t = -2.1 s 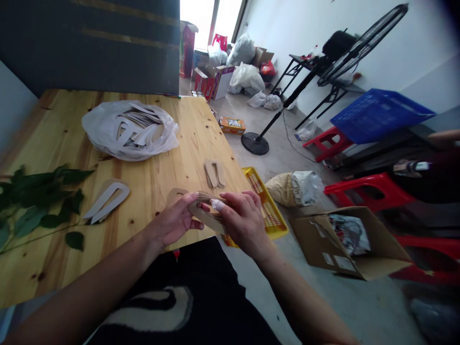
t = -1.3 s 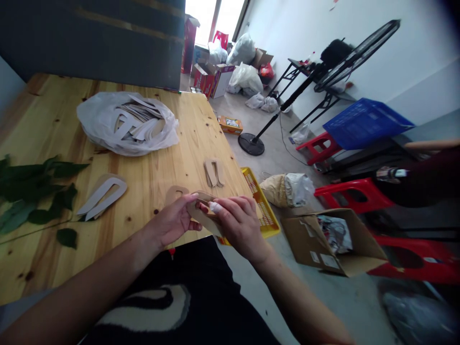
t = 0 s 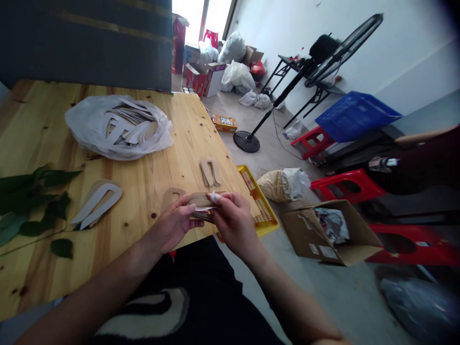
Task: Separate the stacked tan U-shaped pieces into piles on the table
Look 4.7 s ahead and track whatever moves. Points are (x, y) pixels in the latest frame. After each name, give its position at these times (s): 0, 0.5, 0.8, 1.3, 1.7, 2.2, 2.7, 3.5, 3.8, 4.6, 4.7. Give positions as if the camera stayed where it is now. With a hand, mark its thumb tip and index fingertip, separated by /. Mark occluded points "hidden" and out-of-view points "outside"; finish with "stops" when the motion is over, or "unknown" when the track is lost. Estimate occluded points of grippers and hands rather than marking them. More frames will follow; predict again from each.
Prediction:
stack of tan U-shaped pieces: (202, 206) (202, 208) (201, 210) (202, 209) (202, 209) (198, 206) (194, 204) (194, 200) stops
left hand: (196, 205)/(204, 199) (197, 205)/(207, 200) (192, 196)/(206, 201) (193, 195)/(207, 201) (196, 197)/(208, 200) (190, 195)/(202, 199) (186, 193)/(198, 195) (185, 190)/(199, 192) (185, 189)/(198, 191) (183, 189)/(194, 190) (183, 189)/(194, 190)
right hand: (213, 208)/(208, 197) (215, 208)/(210, 202) (216, 208)/(210, 206) (216, 209)/(211, 209) (216, 210)/(211, 211) (212, 212)/(207, 215) (207, 212)/(201, 215) (208, 207)/(202, 192) (207, 208)/(199, 196) (208, 204)/(200, 191) (208, 204)/(200, 191)

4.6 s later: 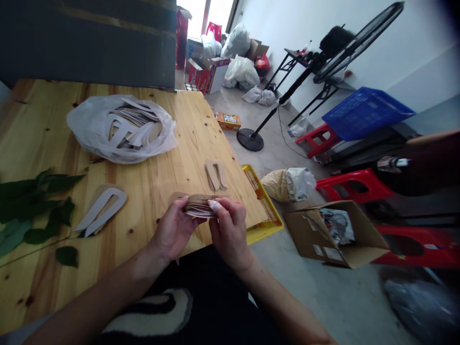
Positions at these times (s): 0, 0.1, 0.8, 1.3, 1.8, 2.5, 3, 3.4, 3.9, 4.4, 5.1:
stack of tan U-shaped pieces: (200, 206) (200, 206) (199, 207) (200, 208) (218, 231) (214, 221) (203, 177) (206, 173) (191, 186) (196, 179) (195, 149)
left hand: (190, 196)/(201, 198) (190, 196)/(201, 198) (190, 196)/(202, 200) (192, 196)/(203, 200) (213, 215)/(219, 223) (222, 212)/(221, 210) (209, 163)/(207, 164) (209, 153)/(206, 153) (192, 172)/(189, 172) (202, 165)/(200, 162) (200, 144)/(202, 140)
right hand: (216, 213)/(208, 200) (216, 212)/(209, 200) (216, 213)/(209, 201) (216, 213)/(210, 205) (219, 227)/(218, 227) (225, 211)/(220, 190) (211, 159)/(210, 161) (210, 148)/(213, 154) (192, 164)/(196, 168) (202, 156)/(203, 162) (217, 164)/(218, 161)

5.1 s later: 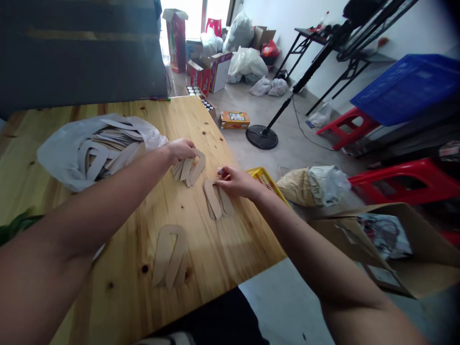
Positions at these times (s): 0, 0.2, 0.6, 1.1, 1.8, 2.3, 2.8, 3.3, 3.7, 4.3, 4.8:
stack of tan U-shaped pieces: (190, 167) (190, 168) (195, 171) (200, 180) (200, 195) stops
thick stack of tan U-shaped pieces: (218, 197) (218, 201) (220, 206) (223, 214) (221, 264) (173, 332) (152, 328) (153, 314) (158, 315) (75, 297) (81, 295)
tan U-shaped piece: hidden hidden hidden hidden hidden hidden hidden hidden (181, 284) (175, 265) (166, 259)
left hand: (194, 161)/(196, 156) (193, 163)/(195, 157) (194, 161)/(194, 151) (197, 169)/(199, 162) (215, 229)/(223, 236) (177, 293)/(190, 276) (158, 284)/(173, 268) (154, 276)/(168, 260) (156, 278)/(168, 263) (67, 289)/(67, 276) (74, 285)/(74, 274)
right hand: (217, 183)/(218, 180) (218, 187)/(217, 183) (221, 192)/(219, 185) (226, 200)/(229, 195) (234, 237)/(237, 222) (185, 291)/(196, 260) (161, 293)/(177, 261) (181, 257)/(193, 253) (174, 268)/(193, 260) (173, 252)/(192, 249) (166, 243)/(181, 242)

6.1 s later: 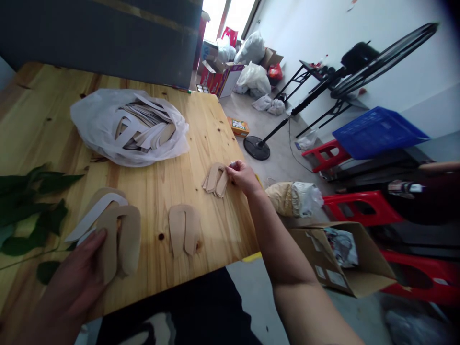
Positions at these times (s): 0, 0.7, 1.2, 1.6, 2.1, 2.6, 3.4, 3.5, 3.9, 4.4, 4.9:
thick stack of tan U-shaped pieces: (118, 241) (122, 244) (116, 252) (113, 260) (141, 241) (161, 243) (156, 241) (157, 244) (157, 246) (165, 237) (158, 247)
thin pile of tan U-shaped pieces: (184, 229) (184, 229) (174, 224) (166, 195) (167, 190) stops
tan U-shaped piece: hidden hidden hidden hidden hidden (165, 244) (174, 236) (174, 242) (199, 213) (219, 178) (211, 184)
left hand: (110, 239)/(110, 228) (112, 237)/(111, 224) (103, 245)/(101, 235) (102, 249)/(97, 244) (133, 228)/(137, 221) (152, 230)/(157, 223) (155, 227)/(160, 218) (154, 229)/(159, 221) (151, 235)/(149, 231) (158, 228)/(158, 224) (155, 236)/(164, 226)
right hand: (223, 165)/(230, 169) (201, 225)/(205, 219) (185, 221)/(189, 209) (177, 193)/(176, 186) (170, 202)/(175, 214) (188, 203)/(189, 219) (186, 210)/(195, 215) (186, 213)/(195, 217) (212, 193)/(217, 199) (224, 166)/(232, 172) (176, 220)/(191, 219)

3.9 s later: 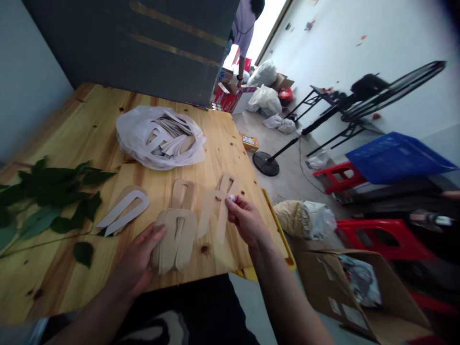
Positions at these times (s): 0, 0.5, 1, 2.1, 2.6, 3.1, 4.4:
thick stack of tan U-shaped pieces: (175, 240) (184, 231) (178, 239) (179, 235) (193, 223) (194, 231) (196, 242)
tan U-shaped piece: (214, 214) (232, 187) (226, 189) (226, 189) hidden hidden hidden
tan U-shaped piece: hidden hidden (187, 237) (200, 226) (231, 182) (229, 187) (229, 187)
tan U-shaped piece: hidden hidden hidden hidden hidden (199, 231) (213, 232)
left hand: (172, 228)/(169, 225) (180, 222)/(178, 220) (179, 226)/(183, 222) (181, 227)/(181, 222) (190, 217)/(189, 215) (193, 224)/(197, 215) (202, 230)/(202, 226)
right hand: (227, 197)/(230, 204) (237, 176)/(244, 182) (196, 216)/(206, 219) (217, 207)/(221, 212) (240, 172)/(246, 178) (217, 204)/(213, 200) (230, 209)/(231, 220)

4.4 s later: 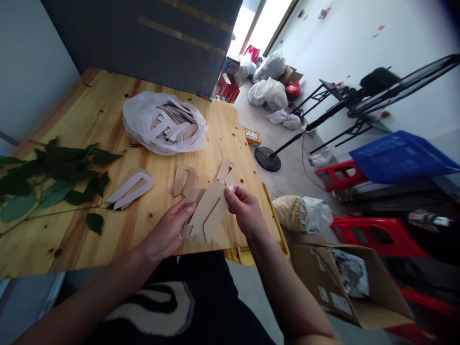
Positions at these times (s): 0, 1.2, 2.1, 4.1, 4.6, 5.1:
thick stack of tan U-shaped pieces: (195, 216) (195, 204) (195, 204) (209, 230) (217, 223) (231, 225)
tan U-shaped piece: (211, 209) (204, 211) (229, 175) stops
left hand: (201, 205)/(201, 203) (204, 202)/(201, 196) (197, 193)/(194, 198) (220, 225)/(219, 221) (233, 223)/(230, 221) (247, 220)/(242, 223)
right hand: (227, 189)/(228, 200) (218, 192)/(222, 197) (232, 158)/(238, 163) (225, 215)/(228, 206) (233, 212)/(233, 205) (245, 213)/(244, 205)

